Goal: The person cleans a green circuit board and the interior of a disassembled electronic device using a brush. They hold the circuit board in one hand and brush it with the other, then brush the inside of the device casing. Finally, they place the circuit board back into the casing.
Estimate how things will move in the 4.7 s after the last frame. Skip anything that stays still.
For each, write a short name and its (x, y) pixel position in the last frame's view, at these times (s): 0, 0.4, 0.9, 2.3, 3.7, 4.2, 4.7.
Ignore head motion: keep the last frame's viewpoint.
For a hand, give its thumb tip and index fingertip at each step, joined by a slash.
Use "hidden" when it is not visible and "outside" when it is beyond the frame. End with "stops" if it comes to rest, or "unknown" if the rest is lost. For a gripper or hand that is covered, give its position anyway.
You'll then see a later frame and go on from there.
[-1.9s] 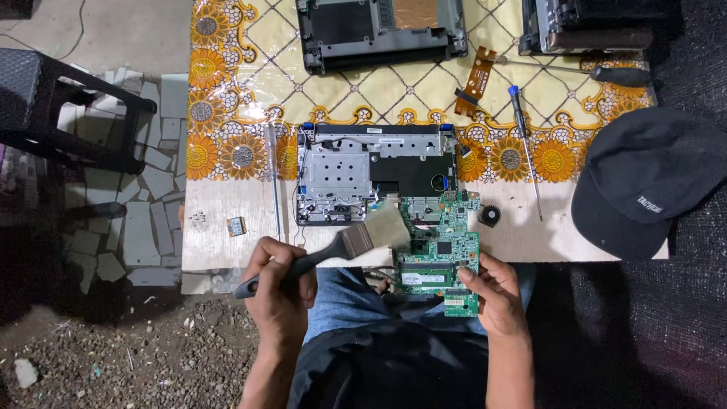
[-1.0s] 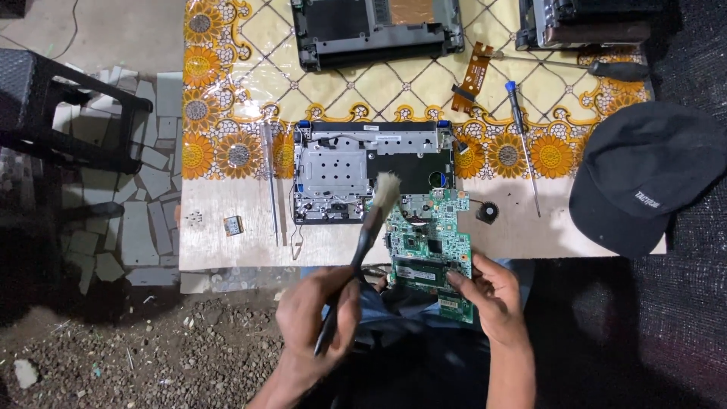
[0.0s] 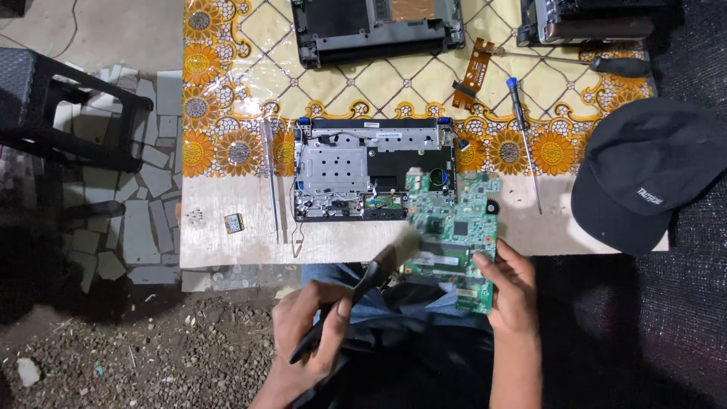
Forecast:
green circuit board: (452, 236) (467, 224) (473, 229) (492, 225) (464, 228) (462, 231) (456, 226)
black-handled paintbrush: (363, 286) (368, 299) (382, 293) (384, 297) (397, 269) (399, 302) (397, 268)
left hand: (343, 305)/(348, 311) (352, 316)/(354, 324) (367, 311)/(376, 296) (378, 315)/(380, 317) (394, 297)/(387, 290) (376, 307)/(379, 319) (399, 298)/(390, 294)
right hand: (479, 259)/(481, 232) (485, 254)/(494, 228) (466, 264)/(506, 249) (478, 258)/(521, 260) (476, 254)/(480, 249) (507, 246)/(505, 235) (524, 249)/(513, 229)

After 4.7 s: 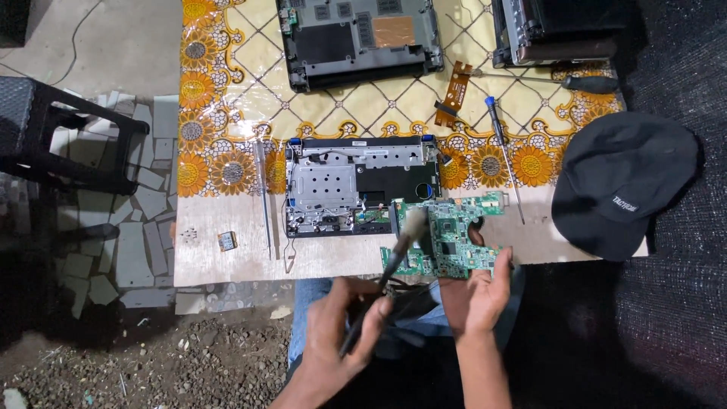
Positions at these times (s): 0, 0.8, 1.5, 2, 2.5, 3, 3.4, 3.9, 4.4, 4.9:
green circuit board: (443, 237) (431, 234) (427, 237) (413, 243) (413, 249) (414, 249) (417, 244) (407, 238) (405, 245) (401, 252)
black-handled paintbrush: (384, 278) (393, 309) (388, 287) (399, 299) (391, 295) (378, 311) (377, 269) (383, 310) (394, 289) (402, 291)
left hand: (386, 307)/(378, 304) (380, 316)/(368, 333) (375, 314)/(372, 308) (392, 315)/(387, 322) (381, 324)/(378, 327) (363, 330)/(368, 326) (373, 291)/(369, 294) (369, 317)/(368, 326) (377, 323)/(368, 323) (391, 313)/(394, 302)
right hand: (508, 258)/(498, 239) (506, 251)/(463, 216) (501, 249)/(458, 218) (489, 250)/(439, 226) (488, 243)/(444, 228) (489, 242)/(441, 226) (489, 228)/(443, 212) (472, 224)/(424, 207) (480, 222)/(426, 216) (412, 280)/(413, 233)

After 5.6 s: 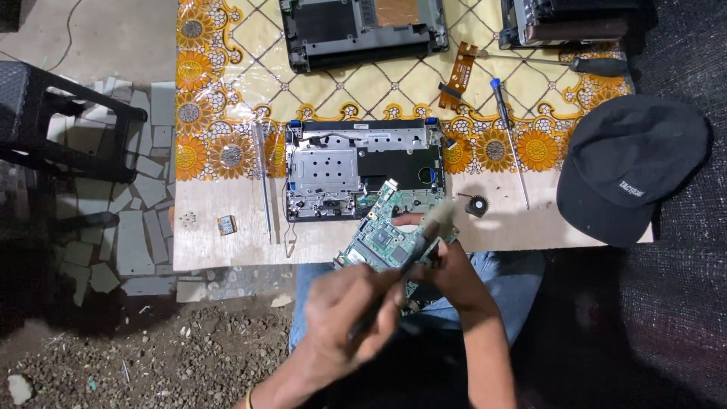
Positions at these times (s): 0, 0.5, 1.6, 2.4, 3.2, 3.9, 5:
green circuit board: (392, 244) (395, 237) (413, 226) (410, 233) (420, 236) (426, 226) (435, 216)
black-handled paintbrush: (403, 269) (400, 261) (409, 261) (413, 266) (381, 312) (386, 279) (385, 267)
left hand: (396, 301)/(401, 288) (378, 288)/(383, 294) (400, 287)/(396, 286) (401, 292)/(394, 294) (376, 319)/(365, 329) (368, 302)/(369, 312) (374, 288)/(374, 296)
right hand: (403, 273)/(397, 226) (409, 262)/(407, 220) (495, 217)/(429, 207) (479, 209)/(421, 210) (486, 216)/(429, 219) (492, 216)/(448, 195) (493, 217)/(456, 201)

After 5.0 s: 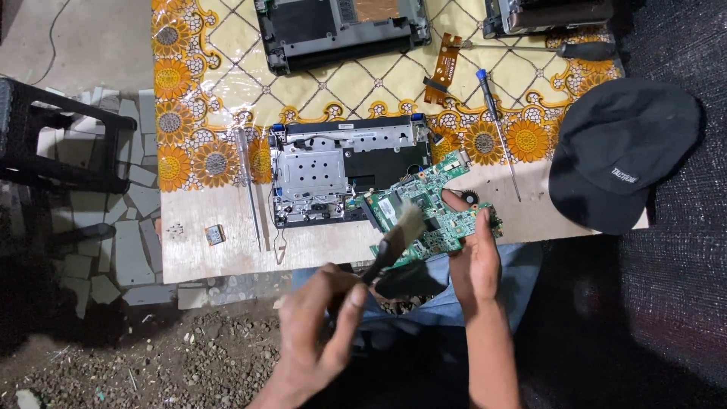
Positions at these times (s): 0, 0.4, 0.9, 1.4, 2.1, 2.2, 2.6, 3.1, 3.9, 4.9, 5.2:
green circuit board: (425, 214) (429, 205) (424, 208) (437, 203) (435, 203) (440, 202) (459, 205) (455, 208) (462, 210) (484, 191) (491, 192)
black-handled paintbrush: (370, 273) (378, 253) (388, 281) (390, 299) (389, 267) (385, 302) (379, 296) (369, 282) (379, 284) (382, 267) (375, 270)
left hand: (360, 295)/(361, 302) (371, 284)/(371, 283) (386, 292)/(374, 309) (383, 307)/(383, 317) (398, 309)/(398, 290) (379, 309)/(387, 324) (357, 303)/(367, 310) (339, 291)/(352, 293) (364, 305)/(368, 312) (375, 294)/(379, 283) (374, 292)/(374, 283)
right hand: (483, 212)/(446, 197) (457, 224)/(450, 193) (443, 229)/(436, 198) (469, 227)/(467, 194) (464, 226)/(461, 216) (485, 221)/(479, 190) (504, 215)/(492, 189) (502, 210)/(487, 187) (504, 218)/(493, 193) (519, 213)/(519, 182) (531, 215)/(529, 183)

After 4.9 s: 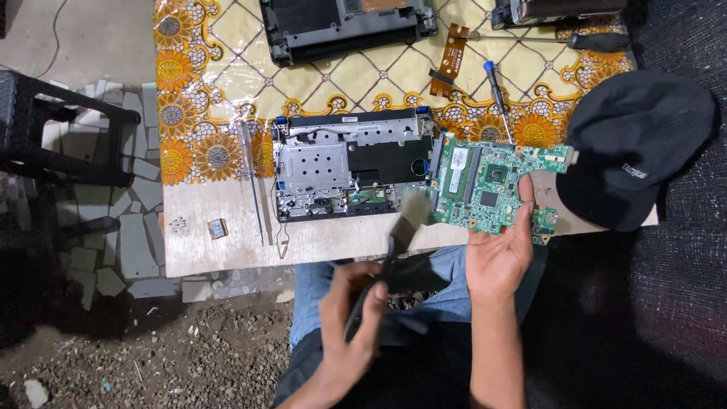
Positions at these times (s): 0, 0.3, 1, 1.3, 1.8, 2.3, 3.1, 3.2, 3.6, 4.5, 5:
green circuit board: (491, 186) (498, 187) (478, 193) (474, 196) (465, 206) (453, 206) (443, 204) (448, 204) (458, 205) (477, 174) (475, 187)
black-handled paintbrush: (386, 264) (379, 266) (376, 289) (374, 285) (372, 245) (383, 269) (398, 293) (396, 272) (376, 255) (303, 234) (350, 233)
left hand: (378, 290)/(382, 279) (378, 288)/(378, 279) (367, 287)/(366, 298) (375, 291)/(373, 299) (365, 274)/(368, 269) (377, 296)/(379, 300) (394, 312)/(396, 318) (384, 301)/(383, 303) (356, 277)/(357, 276) (272, 255)/(277, 252) (330, 268)/(333, 241)
right hand: (527, 210)/(526, 177) (538, 212)/(537, 179) (524, 211)/(518, 180) (523, 214)/(514, 184) (507, 216)/(498, 189) (497, 216)/(485, 189) (492, 217)/(469, 190) (503, 214)/(476, 185) (511, 211)/(487, 187) (518, 210)/(520, 183) (464, 239)/(484, 226)

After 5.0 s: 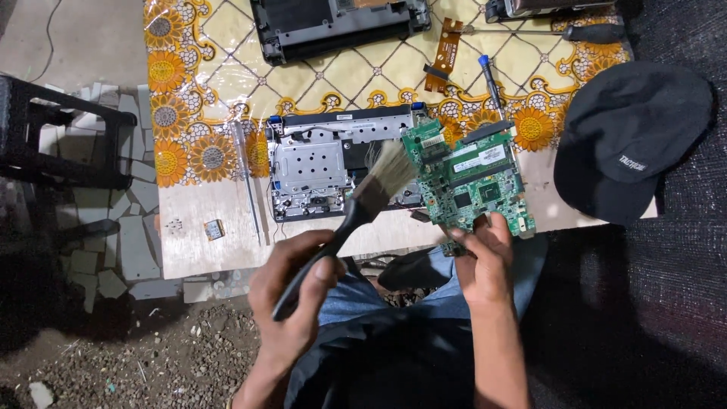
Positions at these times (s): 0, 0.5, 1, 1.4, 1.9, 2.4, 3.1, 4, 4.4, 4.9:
green circuit board: (471, 182) (473, 180) (469, 181) (468, 187) (468, 190) (478, 179) (474, 176) (507, 202) (498, 207) (515, 219)
black-handled paintbrush: (344, 231) (386, 265) (385, 262) (351, 241) (342, 228) (387, 274) (425, 293) (299, 226) (319, 192) (360, 194)
left hand: (325, 266)/(328, 239) (370, 294)/(381, 276) (374, 287)/(381, 275) (333, 277)/(336, 257) (329, 264)/(337, 259) (375, 304)/(378, 292) (417, 320)/(419, 321) (281, 264)/(285, 241) (325, 210)/(324, 199) (361, 203)/(364, 199)
right hand: (461, 234)/(482, 221) (455, 232)/(481, 226) (460, 232)/(482, 218) (459, 239)/(483, 231) (463, 245)/(486, 228) (470, 233)/(487, 235) (509, 211)/(488, 221) (554, 218)/(534, 185) (546, 199)/(520, 195) (561, 211)/(534, 231)

